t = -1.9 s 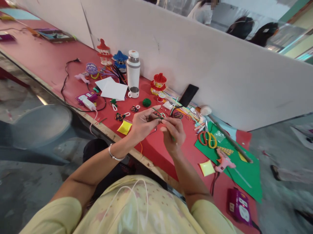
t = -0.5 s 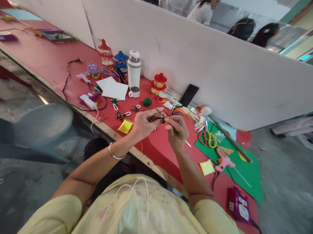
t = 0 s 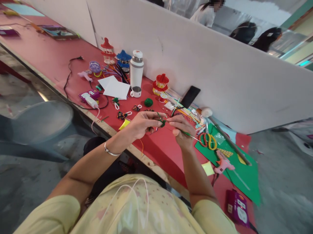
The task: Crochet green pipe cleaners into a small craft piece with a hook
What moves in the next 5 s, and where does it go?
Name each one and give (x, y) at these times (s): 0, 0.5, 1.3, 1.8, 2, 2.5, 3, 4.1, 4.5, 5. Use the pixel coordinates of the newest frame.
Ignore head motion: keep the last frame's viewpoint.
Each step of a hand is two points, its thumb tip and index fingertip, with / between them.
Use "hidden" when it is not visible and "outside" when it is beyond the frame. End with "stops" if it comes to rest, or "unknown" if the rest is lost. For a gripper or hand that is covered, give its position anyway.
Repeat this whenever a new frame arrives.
green-handled crochet hook: (185, 133) (190, 134) (174, 137) (183, 125) (185, 125) (189, 124) (187, 126) (171, 143) (176, 132) (166, 139)
small green crochet piece: (162, 122) (160, 126) (165, 119) (166, 123) (166, 124) (165, 127) (163, 126) (160, 119) (159, 118) (157, 116)
left hand: (164, 123)/(166, 116) (161, 128)/(166, 122) (169, 124)/(168, 113) (165, 123)/(165, 119) (165, 124)/(166, 120) (163, 126)/(164, 123) (162, 124)/(164, 121) (160, 119)/(159, 115) (159, 119)/(158, 115) (158, 117)/(157, 114)
right hand: (172, 134)/(169, 124) (177, 139)/(173, 131) (165, 130)/(167, 124) (180, 122)/(171, 121) (180, 123)/(172, 122) (179, 124)/(173, 126) (176, 126)/(172, 127) (161, 131)/(159, 127) (165, 126)/(161, 124) (158, 128)/(155, 124)

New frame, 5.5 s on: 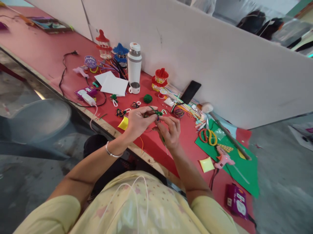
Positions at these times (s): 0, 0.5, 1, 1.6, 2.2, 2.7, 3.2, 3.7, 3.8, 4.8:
green-handled crochet hook: (162, 135) (177, 126) (168, 133) (176, 135) (185, 127) (177, 124) (177, 126) (182, 130) (181, 133) (181, 136)
small green crochet piece: (158, 114) (158, 115) (157, 116) (158, 119) (159, 122) (160, 121) (161, 122) (160, 120) stops
left hand: (157, 115)/(157, 110) (158, 117)/(159, 109) (156, 117)/(158, 109) (157, 120)/(158, 114) (157, 122)/(160, 118) (158, 121)/(161, 118) (160, 122)/(163, 117) (160, 120)/(160, 116) stops
right hand: (154, 129)/(154, 123) (167, 122)/(162, 119) (157, 126)/(155, 120) (160, 130)/(158, 124) (175, 123)/(168, 125) (183, 115)/(169, 121) (186, 117)/(170, 122) (174, 129)/(169, 123) (166, 132)/(166, 127) (168, 132)/(165, 129)

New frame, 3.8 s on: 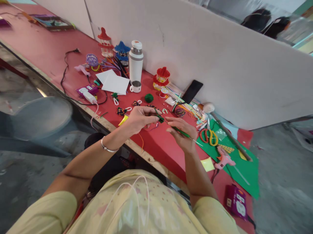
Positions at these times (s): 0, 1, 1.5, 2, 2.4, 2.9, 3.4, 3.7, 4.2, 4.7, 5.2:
green-handled crochet hook: (182, 133) (182, 136) (180, 133) (176, 133) (176, 130) (173, 132) (182, 122) (186, 122) (187, 122) (186, 123) (183, 127)
left hand: (161, 119)/(161, 114) (162, 118)/(161, 114) (162, 118)/(162, 116) (163, 120)/(164, 107) (162, 119)/(160, 104) (162, 121)/(161, 104) (161, 121)/(163, 110) (161, 123)/(164, 113) (161, 122)/(165, 111) (161, 122)/(164, 112) (157, 119)/(161, 112)
right hand: (166, 131)/(166, 126) (168, 131)/(166, 128) (168, 127)/(167, 126) (165, 124)/(164, 121) (165, 124)/(164, 121) (164, 123)/(163, 118) (176, 120)/(169, 119) (175, 122)/(171, 122) (176, 121)/(172, 121) (175, 122)/(171, 123) (170, 124)/(166, 125)

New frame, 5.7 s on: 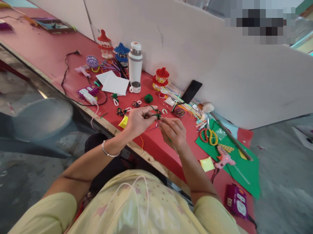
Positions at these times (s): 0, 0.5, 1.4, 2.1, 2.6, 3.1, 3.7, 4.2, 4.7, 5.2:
green-handled crochet hook: (171, 141) (171, 140) (168, 137) (179, 132) (185, 125) (178, 126) (179, 132) (173, 134) (178, 130) (181, 132)
small green crochet piece: (158, 116) (157, 118) (163, 116) (158, 120) (161, 122) (163, 121) (162, 119) (165, 117) (161, 119) (159, 119)
left hand: (157, 117)/(158, 109) (161, 114)/(158, 117) (161, 117)/(162, 110) (156, 121)/(159, 115) (159, 123)/(164, 116) (165, 121)/(165, 113) (165, 121)/(165, 113) (167, 118)/(165, 111) (161, 119)/(164, 113) (160, 120)/(161, 113)
right hand: (161, 128)/(157, 124) (159, 127)/(155, 123) (160, 125)/(158, 121) (165, 129)/(161, 127) (176, 123)/(170, 123) (170, 123)/(166, 119) (164, 127)/(163, 122) (161, 122)/(162, 119) (164, 130)/(162, 122) (166, 130)/(164, 123)

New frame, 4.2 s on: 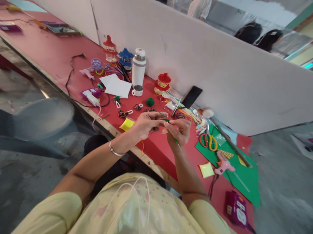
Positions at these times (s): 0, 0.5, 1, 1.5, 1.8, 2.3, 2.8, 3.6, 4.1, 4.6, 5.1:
green-handled crochet hook: (174, 138) (180, 135) (182, 136) (184, 139) (187, 139) (184, 132) (184, 130) (188, 134) (192, 135) (193, 136) (185, 131)
small green crochet piece: (167, 121) (163, 123) (161, 123) (160, 124) (159, 126) (165, 126) (169, 122) (167, 123) (165, 125) (163, 129) (167, 123)
left hand: (169, 122)/(167, 115) (163, 123)/(165, 117) (162, 124)/(163, 117) (162, 126)/(163, 119) (161, 128)/(162, 122) (168, 129)/(168, 123) (170, 124)/(170, 115) (167, 124)/(169, 116) (166, 125)/(168, 120) (163, 129)/(167, 125) (168, 126)/(170, 122)
right hand: (163, 126)/(164, 123) (166, 134)/(164, 126) (167, 134)/(166, 127) (167, 136)/(167, 130) (170, 137)/(169, 131) (176, 131)/(169, 127) (176, 127)/(171, 122) (175, 133)/(172, 125) (176, 136)/(174, 129) (178, 139)/(174, 134) (180, 130)/(173, 126)

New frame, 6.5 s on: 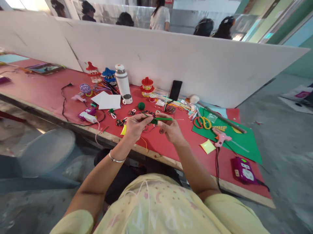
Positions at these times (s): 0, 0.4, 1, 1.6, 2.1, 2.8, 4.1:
green-handled crochet hook: (164, 119) (163, 114) (167, 109) (168, 110) (169, 111) stops
small green crochet piece: (154, 121) (153, 115) (157, 111) (156, 110) (157, 110) (157, 111) (156, 114)
left hand: (154, 117)/(151, 116) (153, 112)/(152, 112) (156, 108)/(155, 109) (153, 104)/(153, 106) (155, 110)/(151, 103) (155, 111)/(153, 106) (154, 113)/(155, 108)
right hand: (157, 123)/(156, 114) (154, 116)/(154, 112) (158, 109)/(156, 108) (158, 109)/(157, 109) (160, 107)/(157, 107) (161, 107)/(158, 108) (164, 113)/(160, 112)

